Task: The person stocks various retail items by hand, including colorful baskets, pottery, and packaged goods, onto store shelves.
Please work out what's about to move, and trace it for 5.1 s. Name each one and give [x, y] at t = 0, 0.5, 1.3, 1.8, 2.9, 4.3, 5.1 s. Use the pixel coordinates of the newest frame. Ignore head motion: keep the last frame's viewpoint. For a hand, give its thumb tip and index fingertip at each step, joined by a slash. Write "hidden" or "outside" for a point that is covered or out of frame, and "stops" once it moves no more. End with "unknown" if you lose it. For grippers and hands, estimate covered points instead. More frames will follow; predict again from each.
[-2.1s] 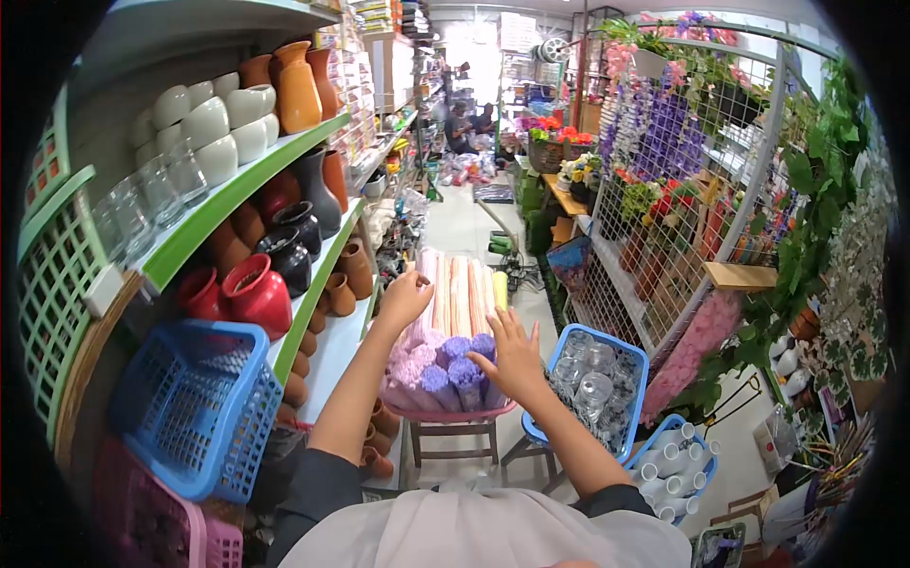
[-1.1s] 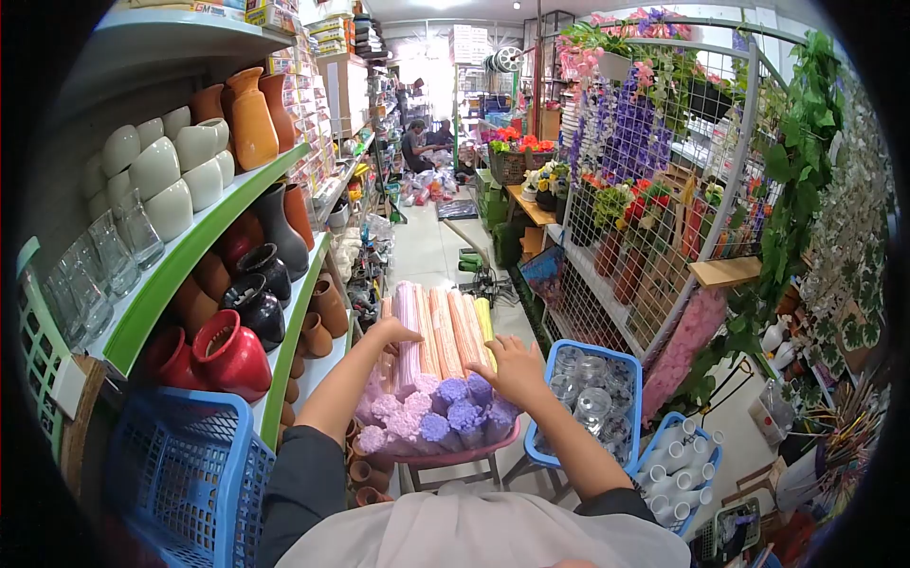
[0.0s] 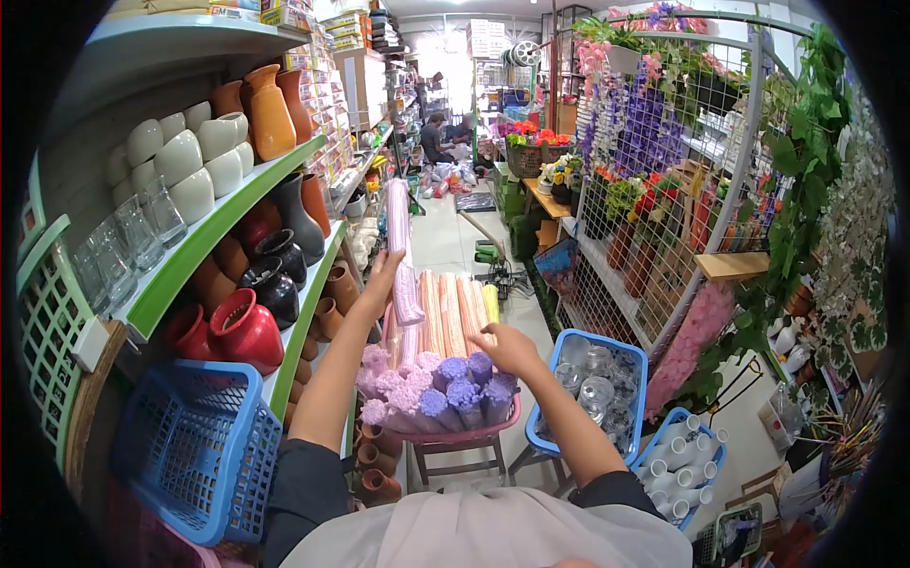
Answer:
wrapped bundle of pink pipe cleaners: [402, 253] [420, 321] [512, 484] [512, 489] [508, 501] [523, 493] [519, 487]
gray feather duster: hidden [566, 409] [611, 433] [604, 437] [556, 497] [598, 453] [578, 475]
left hand: [399, 249]/[400, 252] [388, 320]/[441, 309] [500, 494]/[516, 482] [494, 500]/[518, 500] [494, 511]/[510, 498] [508, 495]/[525, 489] [507, 492]/[519, 483]
right hand: [471, 338]/[488, 335] [585, 435]/[599, 428] [613, 494]/[619, 481] [620, 495]/[629, 486] [602, 519]/[612, 505] [627, 496]/[637, 486] [622, 507]/[631, 498]

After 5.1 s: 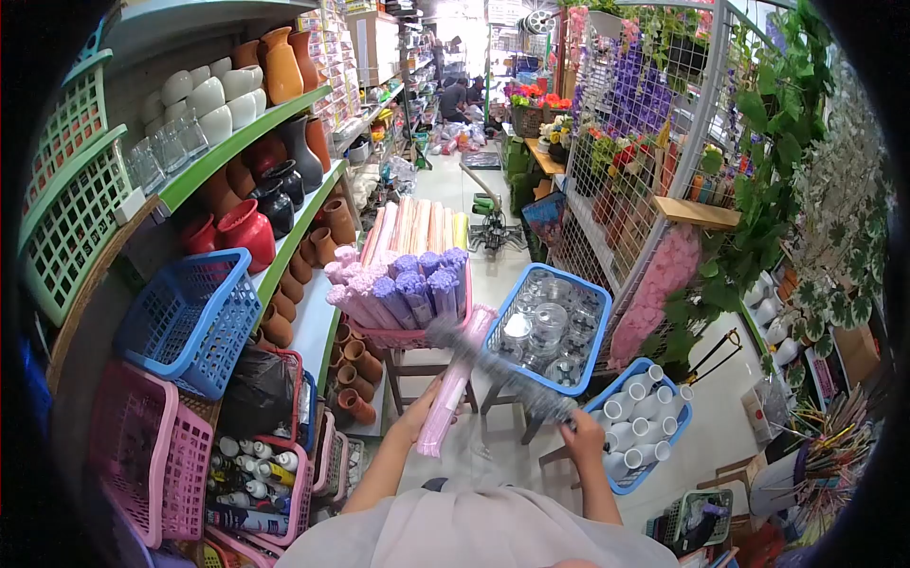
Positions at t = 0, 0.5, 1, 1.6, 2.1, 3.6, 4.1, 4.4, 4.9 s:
wrapped bundle of pink pipe cleaners: [454, 382] [450, 385] [435, 389] [399, 397] [355, 401] hidden hidden [131, 523] [136, 529]
gray feather duster: [505, 372] [518, 354] [557, 331] [516, 330] [527, 346] stops
left hand: [440, 382]/[455, 379] [437, 387]/[448, 383] [421, 390]/[435, 383] [388, 403]/[396, 392] [348, 416]/[348, 401] unknown
right hand: [555, 425]/[567, 419] [548, 423]/[560, 416] [562, 392]/[574, 391] [542, 376]/[548, 361] [420, 392]/[420, 386] unknown

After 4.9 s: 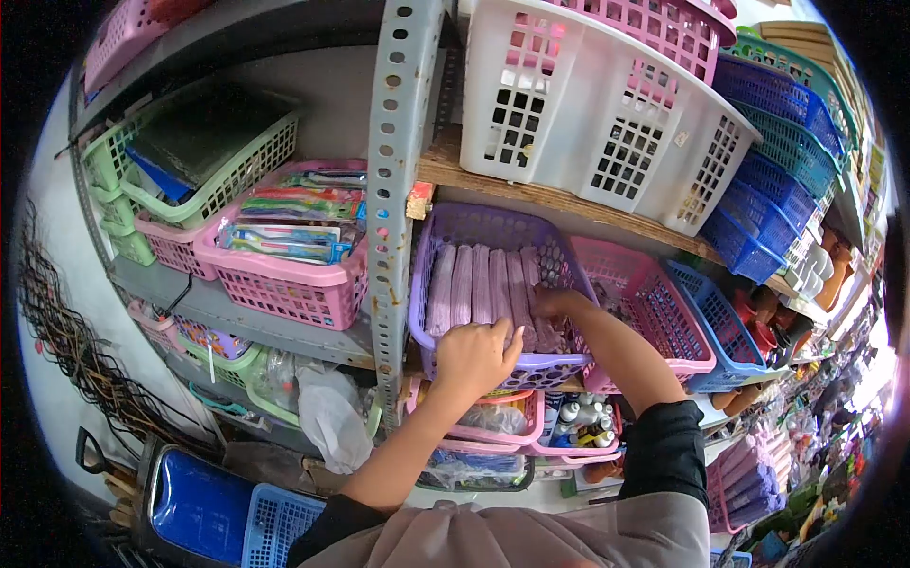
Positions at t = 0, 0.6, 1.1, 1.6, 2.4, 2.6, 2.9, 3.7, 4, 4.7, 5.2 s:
wrapped bundle of pink pipe cleaners: [537, 298] [536, 305] [541, 305] [607, 310] hidden hidden hidden hidden hidden hidden hidden
wrapped bundle of pink pipe cleaners: [774, 445] [774, 445] [774, 445] [774, 445] [774, 445] [774, 445] [774, 445] [774, 445] [770, 445] [807, 422] [827, 436]
left hand: [517, 332]/[499, 340] [518, 332]/[504, 335] [513, 332]/[503, 334] [600, 346]/[606, 350] [753, 486]/[751, 488] [761, 481]/[760, 482] [772, 460]/[772, 460] [768, 451]/[767, 438] [761, 457]/[754, 444] [806, 419]/[800, 424] [819, 431]/[824, 441]
right hand: [532, 316]/[536, 287] [533, 312]/[533, 295] [530, 280]/[535, 273] [670, 400]/[669, 392] [754, 509]/[752, 509] [763, 510]/[760, 511] [780, 494]/[782, 493] [785, 474]/[789, 482] [782, 476]/[784, 485] [800, 493]/[796, 499] outside

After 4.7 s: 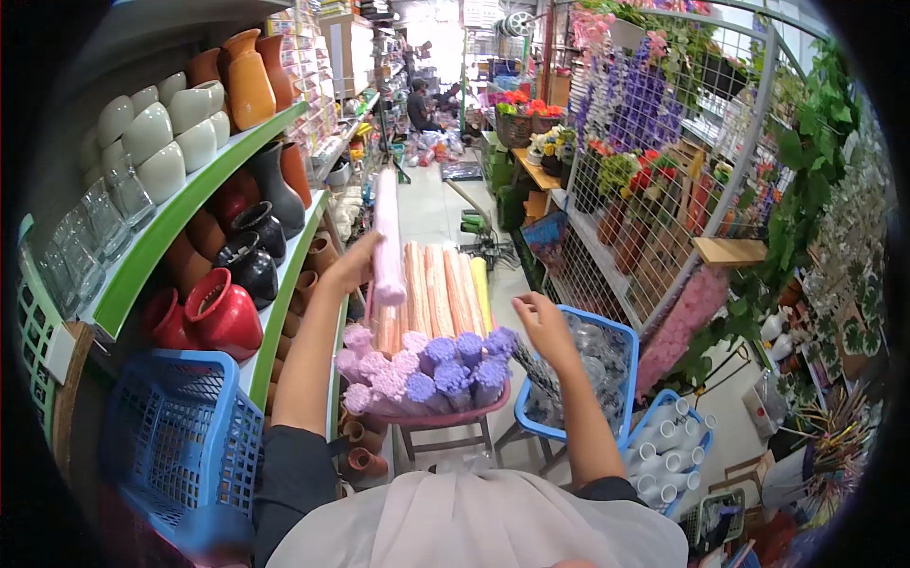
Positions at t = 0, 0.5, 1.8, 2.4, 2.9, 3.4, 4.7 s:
wrapped bundle of pink pipe cleaners: [388, 239] [432, 291] [522, 494] [539, 506] [526, 509] [521, 499] [530, 495]
gray feather duster: [540, 373] [547, 382] [567, 382] [550, 451] [553, 433] [534, 484] [532, 488]
left hand: [382, 236]/[388, 242] [407, 297]/[441, 269] [488, 500]/[509, 487] [520, 500]/[540, 502] [501, 503]/[526, 507] [494, 498]/[522, 499] [505, 498]/[518, 481]
right hand: [515, 304]/[518, 302] [575, 429]/[591, 424] [603, 477]/[615, 463] [597, 506]/[611, 491] [604, 494]/[617, 481] [589, 513]/[597, 495] [601, 512]/[612, 495]

